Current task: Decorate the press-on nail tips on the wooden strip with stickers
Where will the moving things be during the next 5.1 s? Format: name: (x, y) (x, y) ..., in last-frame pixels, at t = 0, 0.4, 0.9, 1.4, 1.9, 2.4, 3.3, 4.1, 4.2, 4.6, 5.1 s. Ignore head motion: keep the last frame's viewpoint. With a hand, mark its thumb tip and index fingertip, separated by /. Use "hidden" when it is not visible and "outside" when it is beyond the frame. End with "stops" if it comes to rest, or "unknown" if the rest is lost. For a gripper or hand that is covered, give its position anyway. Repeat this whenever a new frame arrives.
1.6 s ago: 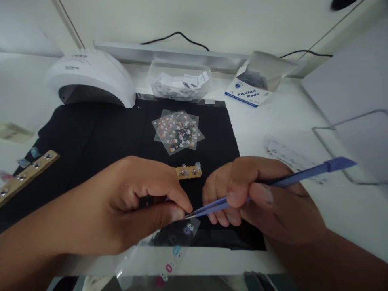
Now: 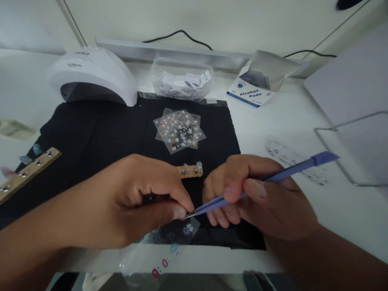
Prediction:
purple tweezers: (263, 184) (257, 180) (252, 173) (304, 160) (323, 170) (274, 173) (305, 190) (290, 204) (295, 202) (297, 199) (301, 200)
clear sheet with a few pink and blue stickers: (160, 242) (160, 240) (169, 213) (172, 158) (174, 119) (134, 136) (148, 123) stops
tiny pink nail sticker: hidden hidden hidden (216, 153) (220, 148) (193, 164) (185, 169) (178, 174) (177, 175) (174, 177) (171, 176)
left hand: (185, 203)/(192, 223) (187, 203)/(191, 221) (186, 203)/(201, 178) (192, 272)/(195, 236) (207, 191)/(202, 152) (180, 161)/(184, 172) (101, 81)/(21, 39) (176, 174)/(167, 185) (173, 173)/(164, 184) (168, 169)/(169, 182) (169, 176)/(172, 183)
right hand: (242, 177)/(230, 202) (237, 171)/(224, 194) (234, 159)/(229, 184) (298, 132)/(277, 149) (332, 139)/(276, 159) (272, 147)/(244, 171) (276, 173)/(243, 181) (256, 192)/(222, 196) (262, 190)/(230, 192) (266, 185)/(232, 188) (264, 184)/(236, 189)

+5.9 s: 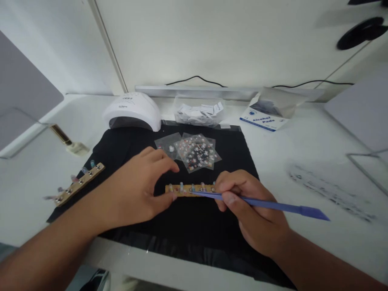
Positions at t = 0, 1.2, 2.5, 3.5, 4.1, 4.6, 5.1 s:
purple tweezers: (259, 203) (236, 192) (238, 187) (237, 188) (236, 187) (247, 165) (251, 166)
tiny pink nail sticker: (187, 192) (182, 187) (182, 186) (181, 187) hidden hidden hidden
left hand: (171, 191)/(179, 176) (181, 190)/(185, 190) (180, 188)/(182, 193) (179, 191)/(185, 189) (182, 190)/(184, 194) (182, 190)/(187, 196) (175, 181)/(187, 190)
right hand: (225, 191)/(221, 195) (215, 185)/(212, 192) (216, 183)/(211, 189) (214, 185)/(210, 188) (213, 185)/(209, 187) (240, 156)/(234, 160) (234, 154)/(233, 161)

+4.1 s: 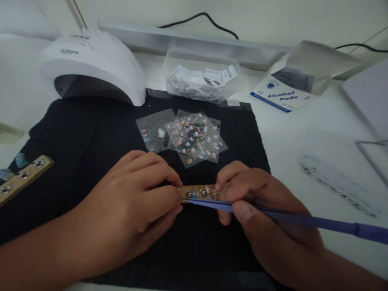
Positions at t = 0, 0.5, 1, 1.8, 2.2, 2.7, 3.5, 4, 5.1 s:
purple tweezers: (286, 217) (313, 177) (318, 177) (332, 174) (321, 166) (318, 166) (326, 166) (324, 164) (336, 160)
wooden strip with nail tips: (190, 193) (191, 195) (194, 198) (196, 199) (197, 200) (196, 200) (197, 201) (196, 199) (202, 206)
left hand: (177, 200)/(180, 206) (177, 199)/(184, 206) (166, 187)/(185, 202) (165, 193)/(188, 212) (165, 190)/(188, 214) (166, 192)/(184, 214) (150, 179)/(161, 190) (154, 190)/(168, 208) (149, 168)/(172, 177)
right hand: (233, 201)/(226, 205) (295, 156)/(277, 162) (279, 150)/(273, 161) (301, 146)/(283, 157) (308, 138)/(285, 151) (304, 140)/(281, 150) (315, 139)/(285, 152) (300, 138)/(280, 151) (312, 134)/(289, 146)

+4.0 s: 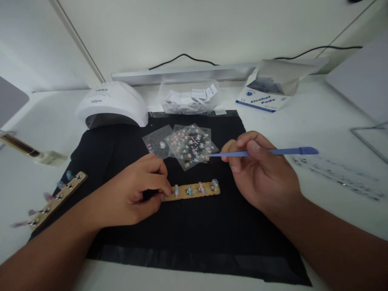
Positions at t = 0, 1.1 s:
purple tweezers: (264, 152) (274, 149)
left hand: (159, 188)/(170, 199) (153, 171)/(169, 175)
right hand: (245, 137)/(240, 147) (254, 134)/(247, 143)

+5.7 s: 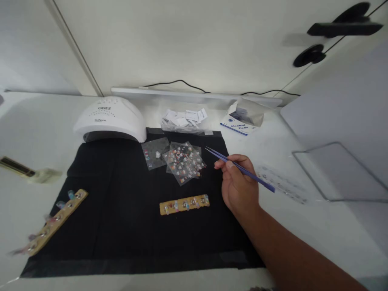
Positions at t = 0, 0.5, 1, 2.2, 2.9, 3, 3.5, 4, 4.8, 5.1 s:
purple tweezers: (240, 168) (256, 177) (253, 172) (248, 162) (250, 160) (250, 159) (253, 160) stops
clear sheet of white cat stickers: (184, 162) (184, 162) (184, 162) (184, 162) (184, 162) (184, 162) (186, 158) (180, 151) (185, 157) (186, 149)
wooden strip with nail tips: (184, 205) (184, 205) (184, 205) (191, 205) (194, 209) stops
right hand: (225, 159)/(228, 159) (237, 164)/(240, 164) (237, 158)/(239, 160) (231, 151)/(235, 152) (235, 150)/(237, 150) (236, 150)/(238, 151) (239, 151)/(240, 151) (238, 150)/(240, 151) (238, 150)/(239, 151) (244, 152)/(237, 152)

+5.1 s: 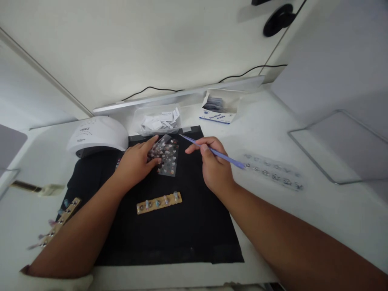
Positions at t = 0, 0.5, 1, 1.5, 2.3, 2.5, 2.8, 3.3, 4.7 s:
purple tweezers: (213, 150) (207, 168) (220, 182) (210, 199) (207, 204) (209, 197) (207, 198) (209, 197) (214, 196)
clear sheet of white cat stickers: (162, 149) (171, 150) (159, 175) (151, 198) (153, 194) (155, 192) (154, 195) (155, 193) (162, 183)
left hand: (157, 157)/(156, 136) (165, 160)/(167, 138) (145, 172)/(141, 138) (143, 189)/(143, 170) (146, 191)/(143, 173) (144, 192)/(140, 170) (142, 189)/(136, 169) (144, 191)/(136, 167) (150, 199)/(129, 155)
right hand: (201, 142)/(196, 144) (197, 162)/(180, 162) (212, 180)/(192, 176) (215, 203)/(190, 195) (214, 214)/(183, 200) (211, 203)/(184, 190) (210, 203)/(183, 190) (212, 202)/(184, 185) (221, 199)/(194, 182)

